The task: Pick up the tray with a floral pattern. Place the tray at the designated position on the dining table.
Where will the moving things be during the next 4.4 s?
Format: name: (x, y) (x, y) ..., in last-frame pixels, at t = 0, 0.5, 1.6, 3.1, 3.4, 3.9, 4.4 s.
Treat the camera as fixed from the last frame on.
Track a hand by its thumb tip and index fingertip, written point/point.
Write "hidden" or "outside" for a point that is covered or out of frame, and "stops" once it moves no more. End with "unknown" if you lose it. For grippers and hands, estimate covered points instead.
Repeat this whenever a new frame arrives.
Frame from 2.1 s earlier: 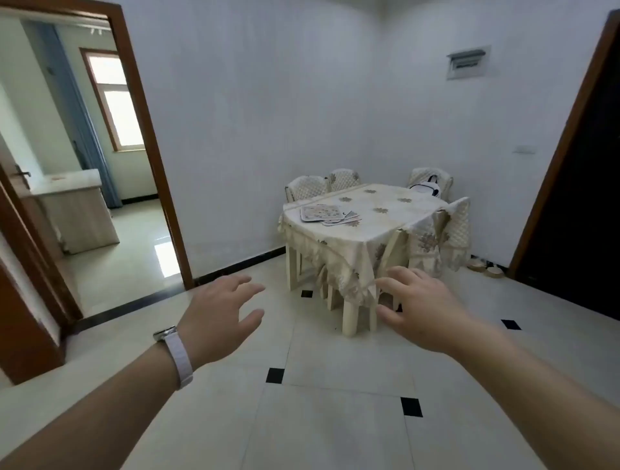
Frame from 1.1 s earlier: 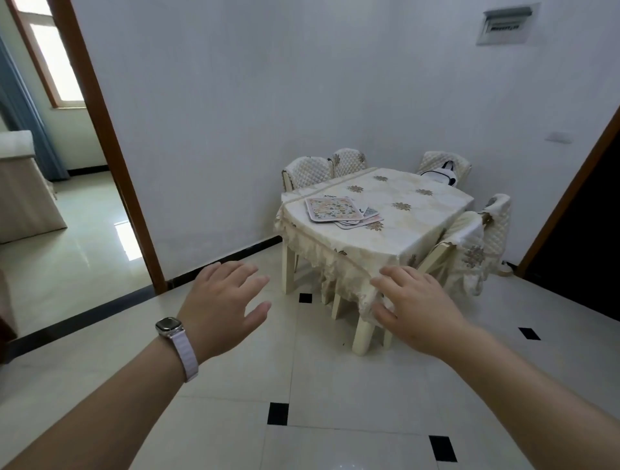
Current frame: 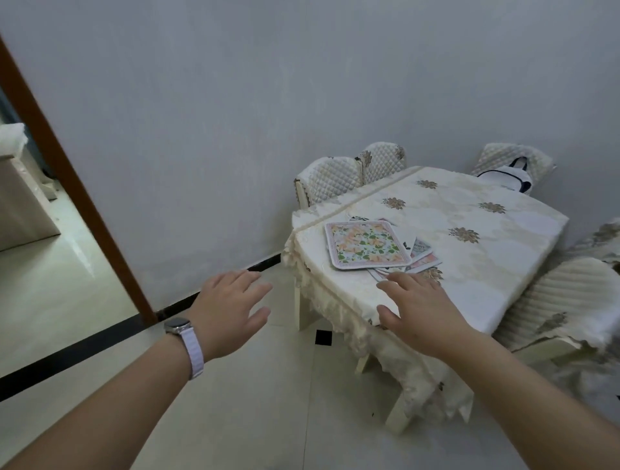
pink-bordered floral tray: (365, 243) (365, 243) (361, 242) (363, 253) (368, 254) (387, 279) (448, 355)
left hand: (265, 310)/(263, 294) (275, 219)/(280, 212) (342, 210)/(345, 210) (354, 219)/(359, 219) (360, 220)/(365, 220) (378, 235)/(384, 234) (439, 287)/(446, 287)
right hand: (379, 303)/(376, 282) (346, 227)/(351, 217) (378, 234)/(384, 235) (372, 251)/(374, 254) (377, 251)/(377, 253) (397, 285)/(399, 287) (459, 385)/(462, 387)

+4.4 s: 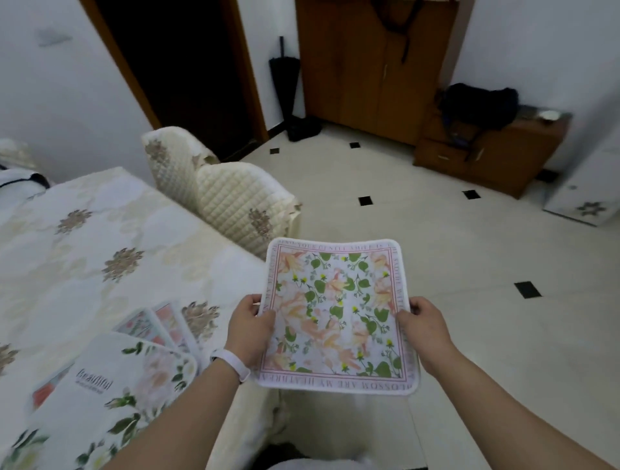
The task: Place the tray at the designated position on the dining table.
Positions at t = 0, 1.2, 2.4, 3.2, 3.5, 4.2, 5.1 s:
pink-bordered floral tray: (336, 313) (405, 147) (342, 93) (250, 76) (229, 68) (181, 74) (100, 97)
left hand: (272, 311)/(272, 302) (364, 148)/(362, 142) (316, 103)/(312, 100) (230, 90)/(226, 88) (213, 82)/(209, 81) (173, 91)/(168, 90) (96, 117)/(91, 118)
right hand: (397, 308)/(396, 306) (445, 153)/(447, 142) (367, 89)/(364, 82) (270, 71)/(266, 64) (244, 66)/(238, 59) (190, 74)/(182, 70) (109, 92)/(101, 89)

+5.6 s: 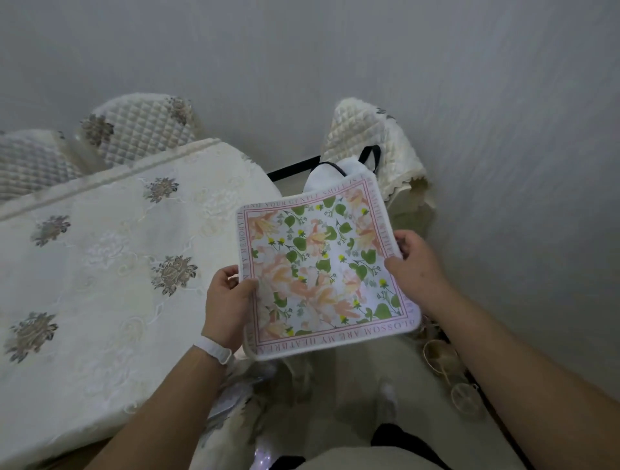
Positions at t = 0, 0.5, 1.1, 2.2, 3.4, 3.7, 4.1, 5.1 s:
pink-bordered floral tray: (323, 266) (339, 214) (278, 207) (223, 203) (232, 203) stops
left hand: (253, 279)/(248, 271) (276, 236)/(268, 227) (229, 240)/(221, 234) (182, 225)/(177, 219) (221, 249)/(199, 249) (218, 250)/(199, 249) stops
right hand: (386, 256)/(384, 239) (393, 200)/(390, 185) (321, 179)/(315, 169) (266, 189)/(262, 184) (278, 218)/(276, 197) (277, 226)/(277, 199) (277, 228)/(278, 200) (277, 220)/(278, 202)

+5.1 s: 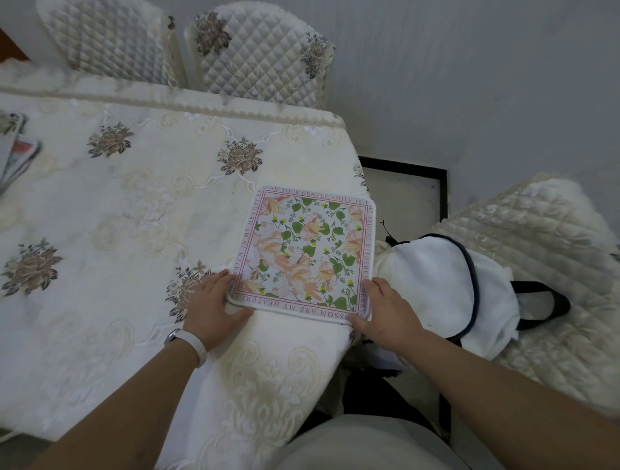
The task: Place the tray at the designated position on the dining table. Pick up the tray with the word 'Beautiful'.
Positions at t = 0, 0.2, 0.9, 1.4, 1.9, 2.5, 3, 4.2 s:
left hand: (251, 308)/(235, 279) (242, 299)/(230, 276) (141, 410)/(125, 389) outside unknown
right hand: (348, 314)/(364, 279) (359, 291)/(365, 274) (254, 311)/(251, 291) outside outside unknown

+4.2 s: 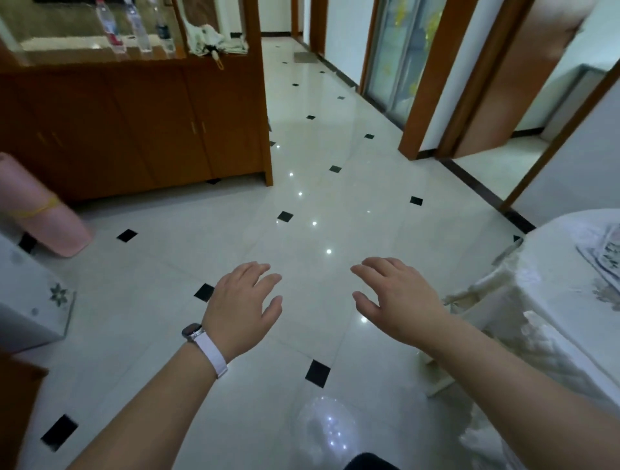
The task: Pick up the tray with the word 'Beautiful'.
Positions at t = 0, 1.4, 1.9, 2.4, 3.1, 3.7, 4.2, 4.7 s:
white 'Beautiful' tray: (610, 252) (610, 252) (610, 252) (610, 252) (610, 252) (610, 252) (610, 252) outside
left hand: (274, 297)/(273, 283) (395, 136)/(397, 135) (431, 118)/(435, 121) (488, 121)/(490, 124) (592, 145)/(596, 151) outside outside outside
right hand: (359, 295)/(358, 276) (429, 143)/(434, 148) (462, 120)/(472, 128) (521, 135)/(526, 143) outside outside outside outside

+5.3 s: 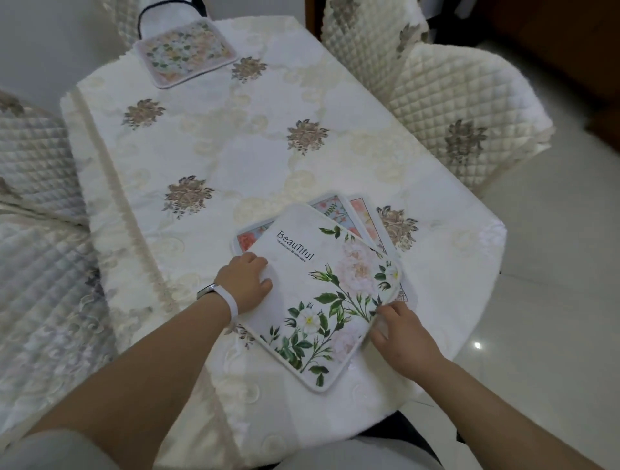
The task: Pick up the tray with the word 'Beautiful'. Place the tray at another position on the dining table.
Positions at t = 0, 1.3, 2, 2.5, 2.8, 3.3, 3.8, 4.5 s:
white 'Beautiful' tray: (315, 293) (310, 300) (430, 304) outside outside outside outside outside
left hand: (268, 277)/(263, 260) (239, 288)/(241, 283) (354, 311)/(356, 296) (595, 294)/(592, 276) outside outside outside outside
right hand: (374, 328)/(375, 310) (371, 331)/(373, 314) (550, 367)/(559, 347) outside outside outside outside outside

